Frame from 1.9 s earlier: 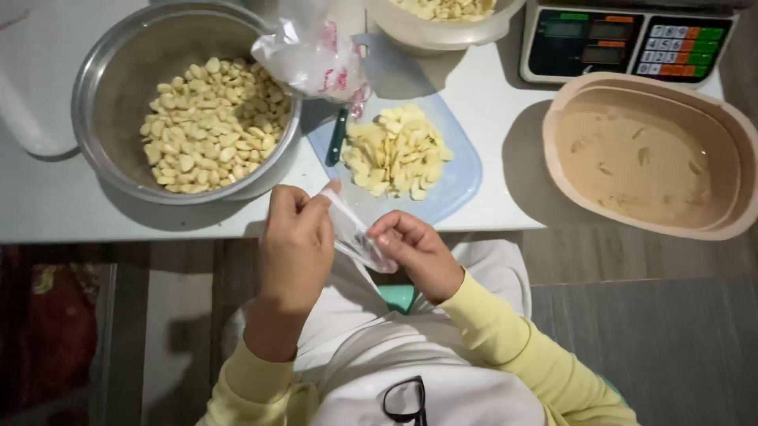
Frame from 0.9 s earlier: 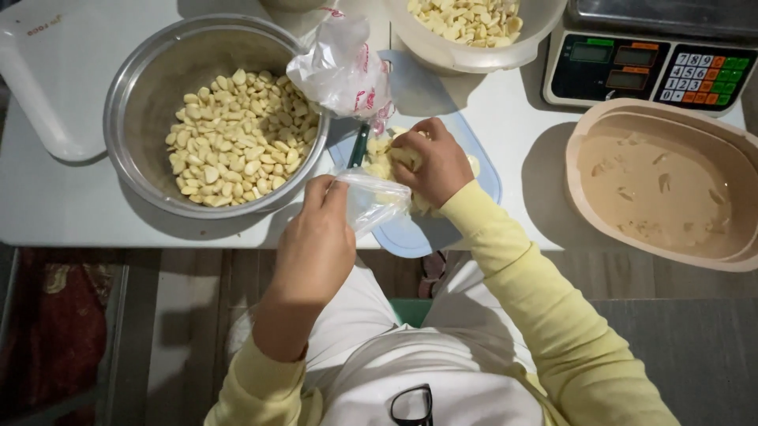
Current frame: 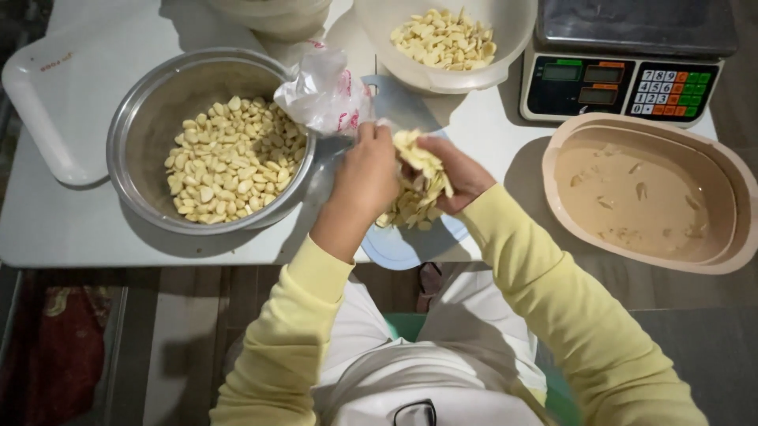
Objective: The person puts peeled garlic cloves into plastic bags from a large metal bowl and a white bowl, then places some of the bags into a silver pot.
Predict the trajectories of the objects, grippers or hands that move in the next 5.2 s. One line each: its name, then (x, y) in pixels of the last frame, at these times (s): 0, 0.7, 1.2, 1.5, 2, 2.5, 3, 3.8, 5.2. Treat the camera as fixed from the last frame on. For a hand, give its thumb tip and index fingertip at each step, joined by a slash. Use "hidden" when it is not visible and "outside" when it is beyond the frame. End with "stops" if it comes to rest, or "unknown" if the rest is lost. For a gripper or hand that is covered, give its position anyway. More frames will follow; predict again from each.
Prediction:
small clear plastic bag: (386, 133) (400, 127) (400, 113) (381, 111) (353, 135) (356, 148) (396, 136) (371, 135) (312, 182)
pile of sliced garlic: (417, 175) (415, 152) (403, 193) (403, 193) (385, 189) (391, 182) (430, 162) (410, 199) (369, 187)
left hand: (387, 173)/(385, 143) (390, 164)/(402, 127) (400, 140)/(404, 104) (372, 124)/(365, 63) (332, 140)/(327, 73) (340, 163)/(334, 100) (393, 174)/(401, 124) (367, 151)/(363, 82) (291, 192)/(282, 128)
right hand: (415, 139)/(403, 149) (417, 113)/(397, 130) (419, 67)/(399, 100) (423, 84)/(403, 91) (374, 238)/(386, 170) (397, 180)/(393, 169) (427, 131)/(418, 134) (415, 77)/(387, 103) (362, 197)/(368, 173)

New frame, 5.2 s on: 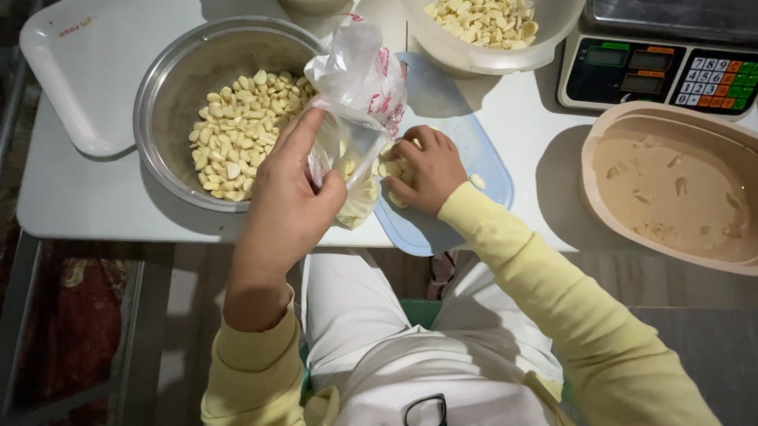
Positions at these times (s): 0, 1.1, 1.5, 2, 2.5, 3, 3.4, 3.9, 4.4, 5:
small clear plastic bag: (351, 163) (385, 148) (423, 138) (420, 119) (386, 184) (379, 175) (340, 173) (341, 176) (357, 179) (394, 143)
pile of sliced garlic: (397, 172) (424, 177) (459, 164) (427, 132) (419, 133) (366, 200) (348, 210) (346, 213) (360, 212) (393, 187)
left hand: (330, 172)/(322, 104) (371, 166)/(367, 104) (417, 155)/(420, 101) (414, 140)/(421, 103) (408, 123)/(414, 107) (382, 132)/(384, 81) (308, 155)/(309, 92) (308, 169)/(312, 107) (338, 166)/(334, 92) (365, 127)/(378, 55)
right hand: (388, 181)/(395, 157) (422, 160)/(415, 149) (450, 118)/(456, 107) (424, 93)/(404, 103) (436, 81)/(410, 98) (437, 56)/(426, 61) (397, 157)/(395, 153) (382, 172)/(389, 174) (439, 138)/(429, 129) (423, 196)/(426, 186)

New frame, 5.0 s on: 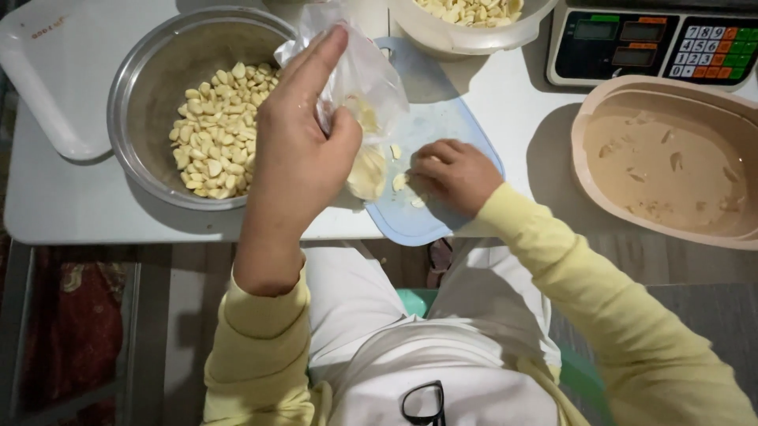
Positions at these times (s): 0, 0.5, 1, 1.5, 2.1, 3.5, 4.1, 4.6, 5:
small clear plastic bag: (367, 124) (387, 140) (381, 180) (359, 145) (357, 154) (387, 144) (397, 134) (361, 165) (360, 156)
pile of sliced garlic: (366, 169) (376, 177) (377, 190) (360, 179) (360, 178) (380, 176) (369, 181) (360, 184) (359, 182)
left hand: (337, 108)/(345, 31) (365, 141)/(378, 76) (392, 131)/(384, 59) (336, 128)/(318, 57) (335, 137)/(317, 72) (370, 148)/(373, 81) (390, 139)/(391, 73) (351, 127)/(344, 55) (342, 134)/(339, 69)
right hand: (411, 181)/(414, 170) (424, 164)/(421, 152) (377, 101)/(390, 114) (398, 84)/(411, 89) (412, 193)/(406, 188) (431, 190)/(429, 172) (390, 127)/(396, 123) (367, 116)/(353, 104) (422, 158)/(417, 152)

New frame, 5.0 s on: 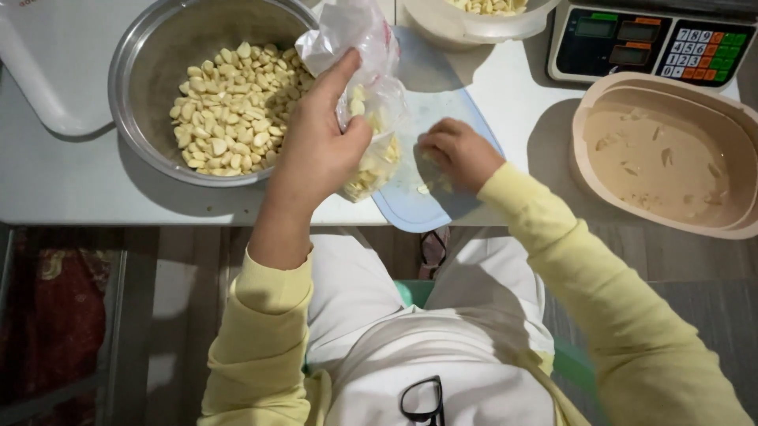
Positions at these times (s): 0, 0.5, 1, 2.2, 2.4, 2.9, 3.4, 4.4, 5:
small clear plastic bag: (373, 140) (377, 142) (376, 140) (403, 128) (390, 132) (384, 135) (397, 132) (396, 131) (392, 120)
pile of sliced garlic: (372, 166) (375, 165) (376, 161) (395, 128) (392, 134) (384, 159) (390, 140) (396, 135) (379, 166)
left hand: (357, 117)/(355, 52) (353, 123)/(357, 60) (350, 125)/(352, 63) (389, 141)/(393, 82) (381, 139)/(386, 73) (369, 137)/(366, 70) (384, 151)/(390, 83) (387, 141)/(397, 77) (368, 119)/(384, 83)
right hand: (425, 149)/(419, 144) (456, 189)/(436, 180) (424, 184)/(420, 169) (415, 111)/(419, 111) (397, 104)/(380, 106) (418, 175)/(408, 171) (449, 198)/(448, 191) (401, 122)/(394, 110) (431, 94)/(426, 93)

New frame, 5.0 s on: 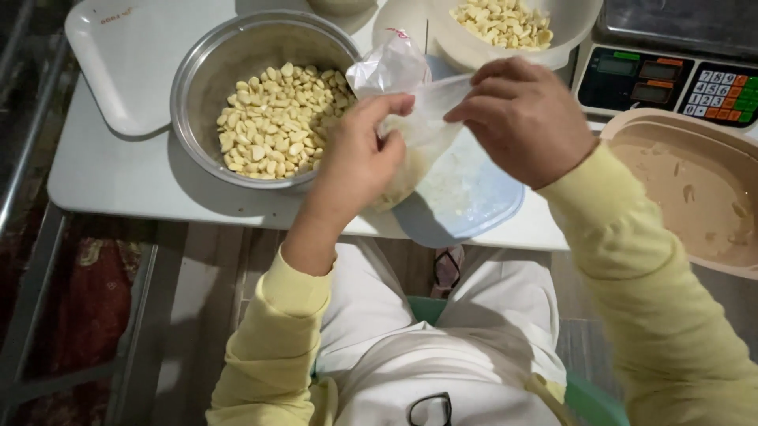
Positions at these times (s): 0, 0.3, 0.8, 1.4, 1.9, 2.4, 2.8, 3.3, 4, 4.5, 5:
small clear plastic bag: (417, 136) (423, 128) (436, 130) (449, 126) (451, 142) (437, 160) (439, 157) (459, 132) (444, 165) (448, 153) (452, 169)
pile of sliced garlic: (402, 178) (410, 173) (426, 167) (440, 167) (439, 175) (433, 184) (433, 187) (443, 182) (439, 183) (442, 177) (439, 199)
left hand: (395, 134)/(412, 103) (399, 111)/(419, 100) (413, 109)/(422, 106) (458, 142)/(432, 94) (490, 92)/(475, 91) (497, 105)/(484, 105) (488, 104)/(469, 96) (476, 145)/(468, 60) (432, 141)/(427, 142) (422, 128)/(429, 118) (477, 132)/(452, 134)
right hand: (455, 115)/(450, 114) (473, 84)/(461, 96) (486, 96)/(470, 97) (495, 99)/(481, 96) (450, 187)/(446, 111) (423, 175)/(422, 111) (412, 178)/(409, 137) (452, 144)/(460, 144) (454, 151)/(455, 141) (475, 122)/(482, 95) (426, 191)/(427, 134)

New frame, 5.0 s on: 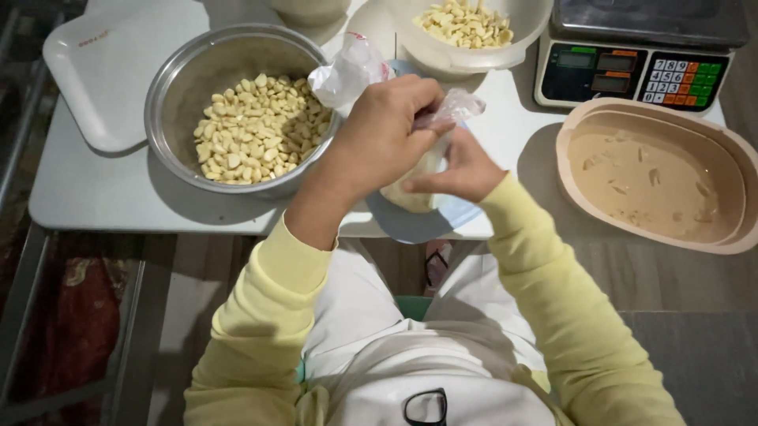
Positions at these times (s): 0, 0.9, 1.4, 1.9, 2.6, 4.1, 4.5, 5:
small clear plastic bag: (424, 160) (440, 166) (370, 160) (446, 190) (452, 198) (436, 176) (427, 174) (422, 172)
pile of sliced garlic: (413, 189) (467, 185) (366, 170) (446, 203) (453, 208) (431, 184) (428, 182) (422, 182)
left hand: (443, 122)/(418, 125) (352, 164)/(348, 160) (458, 171)/(450, 182) (438, 146)/(435, 140) (457, 190)/(453, 179) (435, 149)/(441, 146) (426, 161)/(422, 148) (420, 153)/(422, 137)
right hand: (402, 183)/(400, 129) (455, 169)/(457, 159) (385, 141)/(403, 125) (443, 179)/(457, 167) (448, 202)/(456, 194) (443, 162)/(448, 154) (427, 161)/(424, 150) (421, 161)/(425, 152)

